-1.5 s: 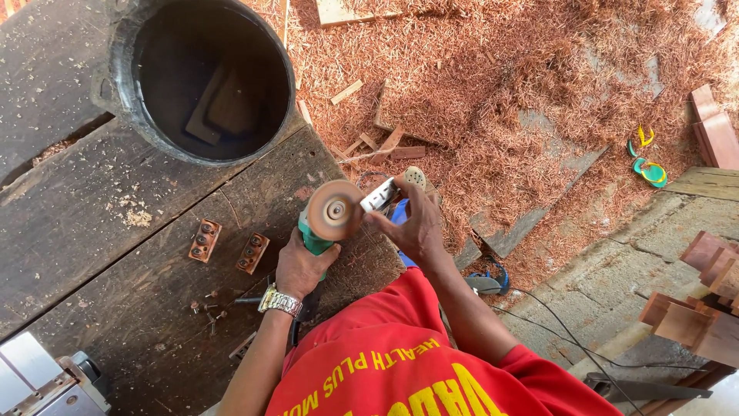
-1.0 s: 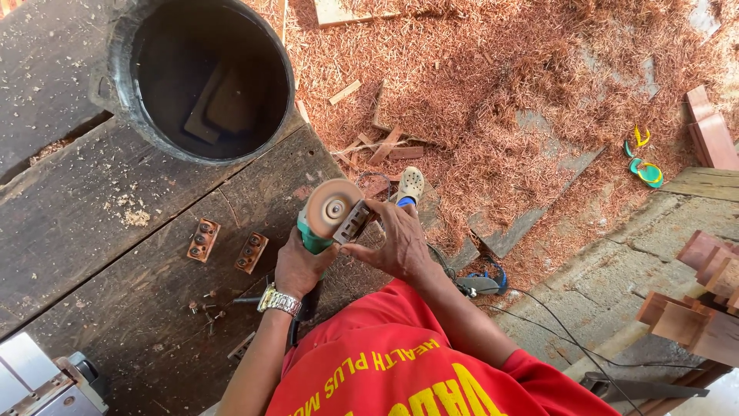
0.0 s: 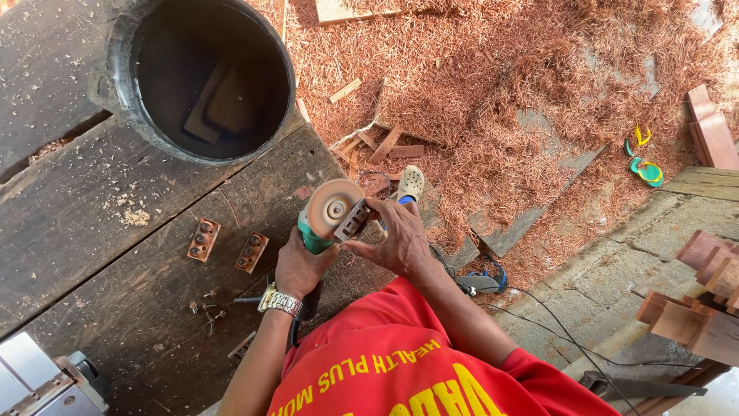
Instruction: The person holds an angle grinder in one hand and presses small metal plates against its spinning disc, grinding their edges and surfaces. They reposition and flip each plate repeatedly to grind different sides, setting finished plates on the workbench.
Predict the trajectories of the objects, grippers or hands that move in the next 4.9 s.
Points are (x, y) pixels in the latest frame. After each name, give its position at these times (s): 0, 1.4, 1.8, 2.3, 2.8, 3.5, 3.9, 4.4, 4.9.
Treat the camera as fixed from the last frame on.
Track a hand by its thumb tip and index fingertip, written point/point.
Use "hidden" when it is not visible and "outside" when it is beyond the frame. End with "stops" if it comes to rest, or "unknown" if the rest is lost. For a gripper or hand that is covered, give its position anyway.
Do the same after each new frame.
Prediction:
slotted metal plate: (353, 221) (367, 203) (373, 201) (409, 193) (427, 196) (430, 196) (430, 196) (430, 198) (435, 192)
right hand: (345, 254)/(368, 201) (357, 231)/(382, 186) (361, 226)/(387, 186) (430, 193)/(404, 191) (456, 193)/(410, 195) (452, 189)/(420, 191) (449, 191)/(423, 194) (455, 194)/(419, 195) (460, 191)/(422, 186)

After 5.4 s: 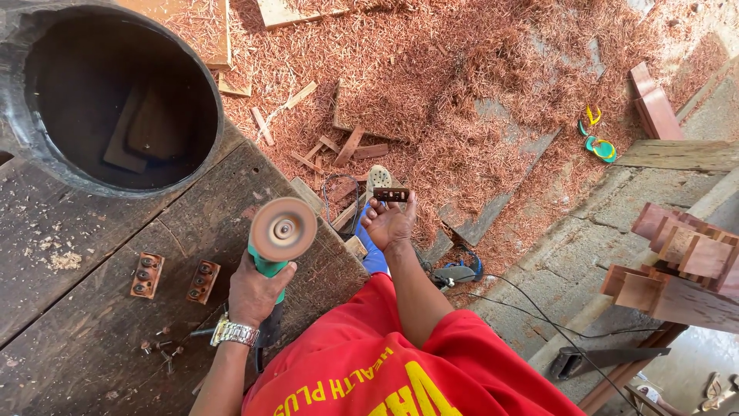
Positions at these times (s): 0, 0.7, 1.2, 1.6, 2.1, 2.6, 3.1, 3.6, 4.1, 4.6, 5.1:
slotted metal plate: (391, 194) (389, 195) (375, 160) (194, 112) (293, 97) (390, 84) (322, 234) (314, 234) (312, 233) (314, 230) (316, 227)
right hand: (416, 192)/(381, 193) (412, 189)/(379, 190) (407, 151)/(362, 154) (181, 142)/(189, 104) (184, 141)/(212, 113) (414, 81)/(371, 81) (316, 264)/(331, 213) (307, 266)/(324, 216) (307, 265)/(323, 214) (309, 261)/(324, 212) (311, 256)/(323, 209)

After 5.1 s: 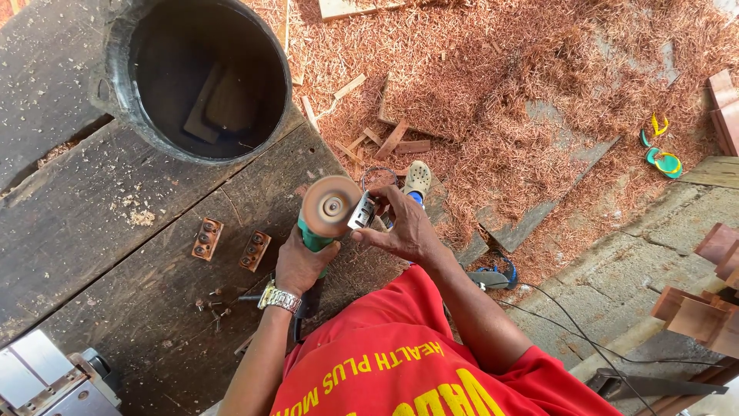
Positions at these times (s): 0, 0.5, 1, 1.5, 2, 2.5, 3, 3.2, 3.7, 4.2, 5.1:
slotted metal plate: (363, 211) (368, 204) (358, 216) (359, 216) (360, 212) (363, 206) (368, 201) (369, 199) (373, 193) (378, 190) (355, 218)
right hand: (355, 239)/(370, 194) (360, 229)/(379, 189) (352, 249)/(368, 196) (352, 248)/(368, 197) (355, 243)/(372, 194) (356, 234)/(372, 189) (358, 227)/(379, 186) (359, 223)/(380, 185) (359, 215)/(385, 182) (362, 209)/(392, 180) (350, 254)/(367, 196)

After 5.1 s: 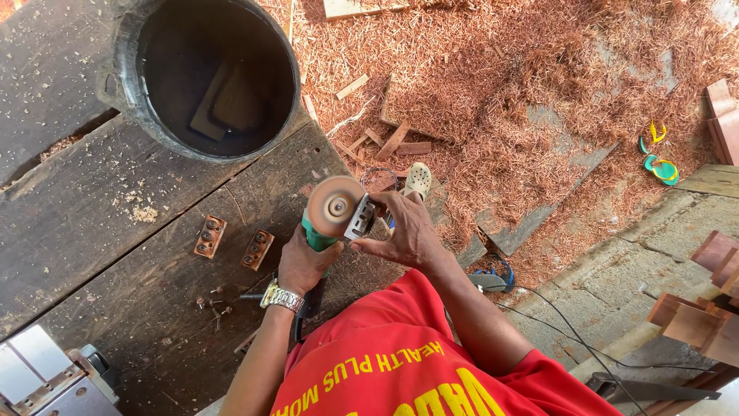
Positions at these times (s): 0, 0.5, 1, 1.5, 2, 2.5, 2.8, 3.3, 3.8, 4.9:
slotted metal plate: (360, 217) (360, 217) (361, 216) (364, 212) (366, 208) (370, 204) (373, 200) (365, 148) hidden (432, 145)
right hand: (355, 253)/(373, 196) (354, 252)/(372, 196) (355, 251)/(374, 195) (356, 245)/(375, 193) (359, 239)/(377, 191) (360, 233)/(379, 189) (363, 225)/(385, 188) (361, 170)/(380, 130) (258, 133)/(278, 86) (466, 140)/(415, 151)

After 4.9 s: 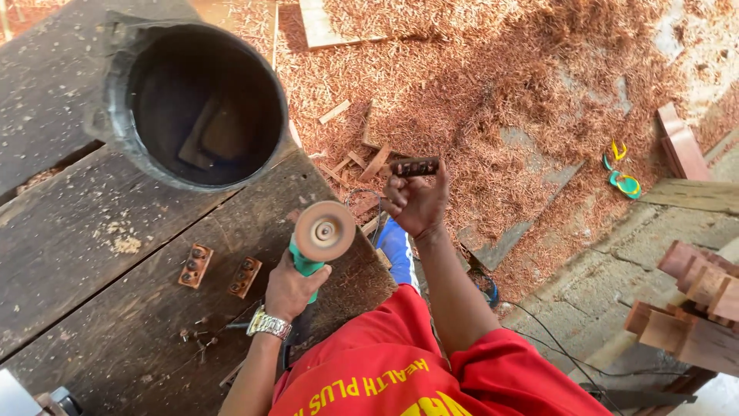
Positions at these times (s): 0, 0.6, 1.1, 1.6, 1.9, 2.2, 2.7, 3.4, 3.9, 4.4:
slotted metal plate: (415, 166) (416, 192) (415, 199) (411, 198) (405, 195) (406, 194) (404, 194) (414, 191) (409, 196) (413, 198)
right hand: (446, 162)/(399, 173) (441, 184)/(402, 197) (438, 189)/(407, 200) (434, 188)/(402, 189) (430, 187)/(396, 182) (430, 189)/(399, 189) (429, 190)/(400, 180) (439, 187)/(410, 183) (437, 183)/(411, 186) (426, 188)/(424, 186)

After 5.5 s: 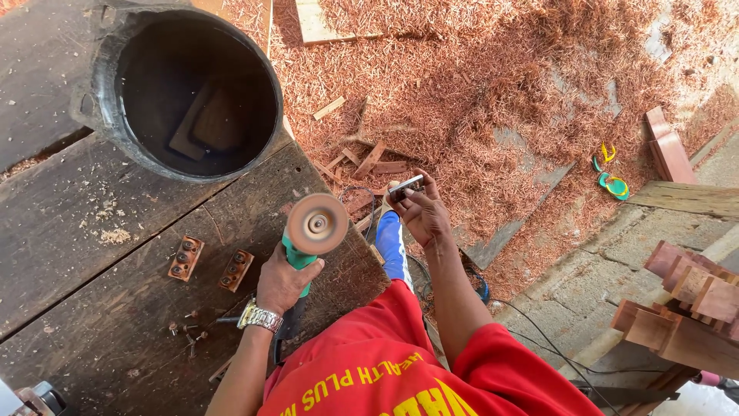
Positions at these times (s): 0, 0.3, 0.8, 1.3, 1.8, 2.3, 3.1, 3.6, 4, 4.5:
green angle grinder: (303, 247) (303, 247) (301, 246) (273, 276) (235, 301) (171, 349) outside outside outside (196, 348)
slotted metal plate: (405, 187) (408, 188) (405, 182) (315, 186) (280, 190) (263, 180) stops
slotted metal plate: (221, 371) (221, 371) (221, 371) (221, 371) (221, 371) (221, 371) (221, 371) (200, 381) (210, 348) (315, 256)
left hand: (324, 262)/(295, 239) (324, 263)/(296, 240) (320, 264)/(293, 241) (295, 289)/(275, 262) (261, 306)/(252, 288) (196, 338)/(191, 330) (163, 399)/(155, 391) outside (155, 415)/(150, 407) (222, 345)/(216, 328)
right hand: (409, 189)/(418, 169) (408, 191)/(420, 169) (404, 184)/(417, 160) (320, 188)/(320, 168) (294, 182)/(298, 176) (274, 220)/(268, 201) (234, 293)/(232, 288) (231, 378)/(212, 363) (224, 344)/(218, 343) (323, 267)/(328, 229)

